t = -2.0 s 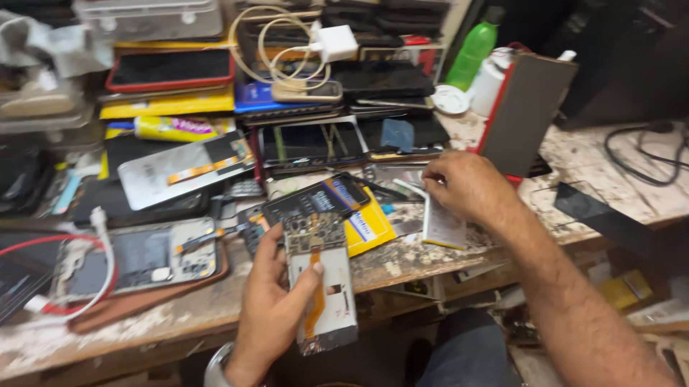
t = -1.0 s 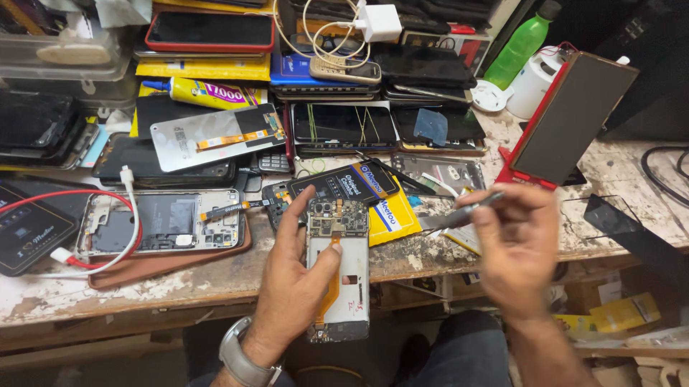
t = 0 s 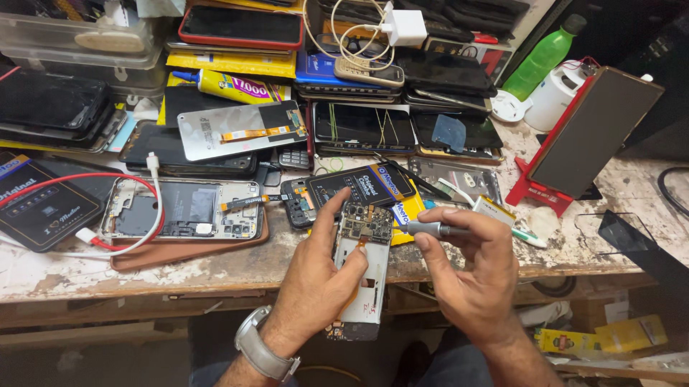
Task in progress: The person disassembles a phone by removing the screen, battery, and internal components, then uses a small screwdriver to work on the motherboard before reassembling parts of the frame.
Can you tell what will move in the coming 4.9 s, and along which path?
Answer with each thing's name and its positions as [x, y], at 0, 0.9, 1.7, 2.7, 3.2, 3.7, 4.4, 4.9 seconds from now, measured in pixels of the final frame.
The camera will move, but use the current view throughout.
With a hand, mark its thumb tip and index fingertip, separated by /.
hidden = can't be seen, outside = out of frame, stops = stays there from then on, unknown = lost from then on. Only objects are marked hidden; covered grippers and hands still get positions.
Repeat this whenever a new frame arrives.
small grey screwdriver: [428, 229] [418, 219] [424, 212] [460, 221] [482, 213] [439, 236] [428, 220] [434, 228]
left hand: [360, 253]/[344, 188] [360, 254]/[345, 192] [360, 253]/[347, 192] [361, 251]/[353, 212] [364, 248]/[360, 210] [360, 249]/[356, 211] [357, 253]/[352, 213] [356, 249]/[351, 209]
right hand: [421, 240]/[452, 214] [407, 222]/[427, 208] [415, 220]/[417, 190] [458, 230]/[461, 214] [508, 192]/[495, 199] [405, 231]/[398, 209] [393, 231]/[390, 216] [403, 230]/[406, 216]

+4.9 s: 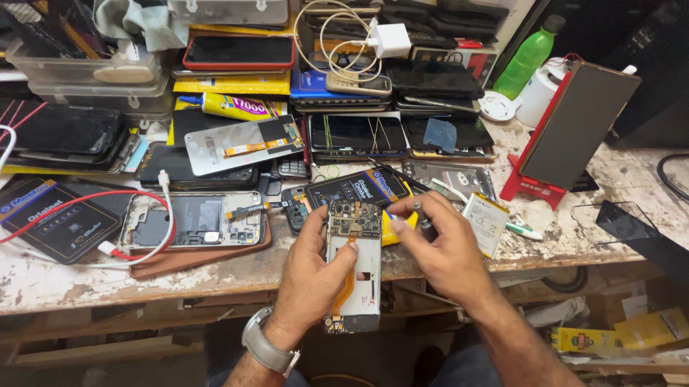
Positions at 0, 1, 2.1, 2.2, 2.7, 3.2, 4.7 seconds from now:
phone frame with orange flex cable: [354, 268] [356, 269] [356, 270] [357, 270] [356, 272] [337, 256] [349, 268]
small grey screwdriver: [424, 221] [415, 220] [408, 214] [408, 215] [406, 220] [426, 260] [417, 230]
phone motherboard: [355, 219] [359, 223] [358, 225] [360, 225] [359, 227] [328, 206] [348, 221]
left hand: [352, 245]/[346, 209] [353, 248]/[348, 209] [355, 250]/[347, 211] [355, 250]/[347, 211] [355, 250]/[347, 213] [328, 236]/[319, 200] [347, 252]/[330, 206]
right hand: [395, 225]/[397, 213] [409, 226]/[423, 206] [400, 220]/[406, 200] [404, 225]/[406, 203] [410, 230]/[409, 216] [425, 266]/[425, 251] [394, 233]/[384, 211]

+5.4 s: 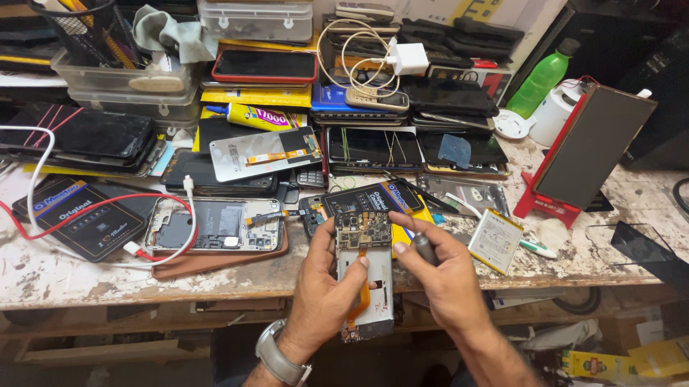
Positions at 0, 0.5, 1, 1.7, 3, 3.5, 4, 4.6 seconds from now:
phone frame with orange flex cable: [365, 277] [371, 278] [369, 281] [368, 278] [335, 268] [327, 269] [323, 273] [326, 278]
small grey screwdriver: [422, 245] [424, 228] [413, 246] [434, 210] [502, 263] [472, 252] [386, 250] [380, 244]
phone motherboard: [363, 230] [366, 240] [368, 238] [385, 202] [469, 237] [463, 231] stops
left hand: [363, 260]/[350, 215] [368, 262]/[357, 218] [366, 259]/[359, 218] [366, 259]/[357, 216] [322, 248]/[316, 211] [316, 251]/[303, 209] [311, 254]/[286, 201] [315, 258]/[292, 203]
right hand: [396, 249]/[394, 219] [398, 234]/[398, 219] [378, 264]/[378, 221] [410, 208]/[407, 204] [483, 256]/[487, 238] [451, 252]/[450, 237] [376, 260]/[372, 240] [376, 257]/[362, 238]

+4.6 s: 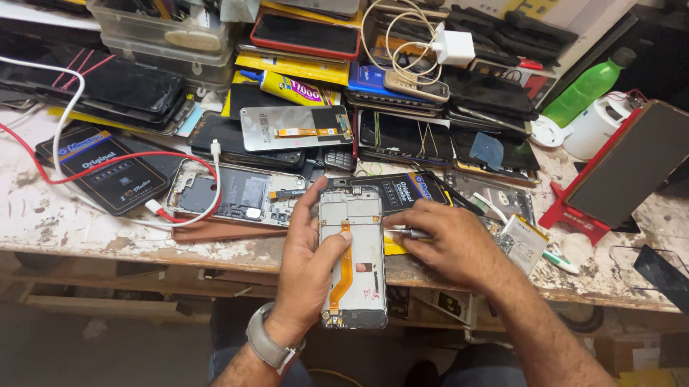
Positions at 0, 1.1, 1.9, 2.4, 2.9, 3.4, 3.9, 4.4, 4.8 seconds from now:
small grey screwdriver: [407, 231] [403, 220] [401, 222] [402, 222] [396, 227] [395, 232] [409, 220] [445, 205] [455, 195]
small piece of white tape: [412, 224] [412, 224] [412, 224] [412, 224] [412, 224] [412, 224] [412, 224] [412, 224] [427, 219]
left hand: [344, 237]/[324, 179] [343, 234]/[339, 180] [343, 231]/[344, 180] [343, 230]/[344, 181] [344, 232]/[342, 181] [345, 231]/[343, 181] stops
right hand: [401, 244]/[388, 223] [395, 238]/[390, 221] [393, 239]/[388, 225] [394, 239]/[389, 222] [397, 240]/[390, 223] [398, 241]/[399, 226] [413, 230]/[408, 217] [430, 213]/[428, 211] [438, 203]/[437, 204]

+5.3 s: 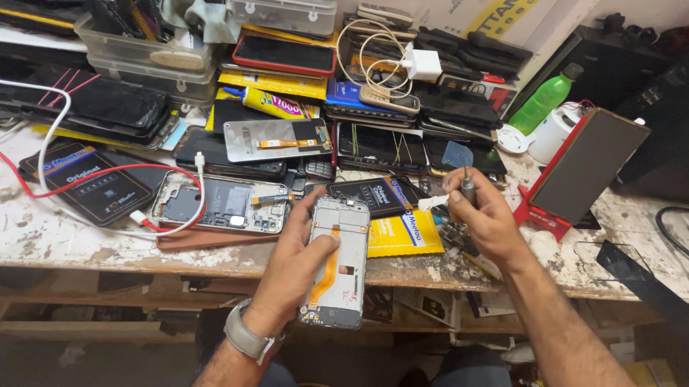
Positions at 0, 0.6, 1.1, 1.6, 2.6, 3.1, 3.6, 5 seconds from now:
phone frame with orange flex cable: [336, 262] [350, 268] [360, 287] [363, 292] [366, 300] stops
small grey screwdriver: [468, 188] [456, 222] [444, 250] [438, 260] [443, 287] [446, 289] [445, 291] [437, 294]
small piece of white tape: [433, 202] [424, 227] [400, 254] [395, 265] [401, 288] [400, 293] [402, 292] [395, 292]
left hand: [334, 241]/[325, 191] [351, 243]/[363, 224] [374, 265]/[380, 250] [376, 269]/[381, 267] [380, 281]/[382, 286] [382, 291]/[380, 287] stops
right hand: [450, 196]/[448, 191] [436, 218]/[440, 216] [416, 244]/[427, 239] [412, 255]/[423, 250] [412, 292]/[414, 283] [418, 292]/[420, 280] [415, 296]/[419, 286] [410, 296]/[416, 287]

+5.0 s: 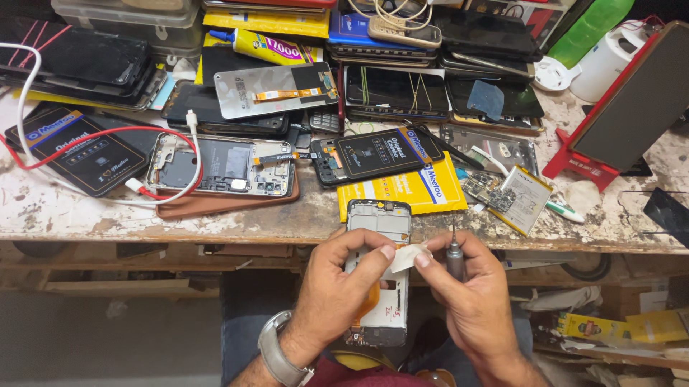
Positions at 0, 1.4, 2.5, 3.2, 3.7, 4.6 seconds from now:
phone frame with orange flex cable: [377, 273] [379, 283] [376, 293] [382, 283] [378, 283] [379, 291]
small grey screwdriver: [454, 258] [470, 282] [446, 309] [437, 301] [443, 292] [441, 271]
small piece of white tape: [408, 257] [410, 258] [393, 258] [404, 268] [402, 265] [403, 257]
left hand: [389, 255]/[391, 254] [393, 259]/[394, 264] [386, 269]/[387, 271] [391, 264]/[389, 267] [393, 266]/[391, 265] [397, 279]/[392, 261]
right hand: [424, 260]/[431, 250] [440, 278]/[447, 256] [408, 286]/[428, 266] [400, 283]/[415, 262] [410, 273]/[415, 259] [416, 262]/[420, 258]

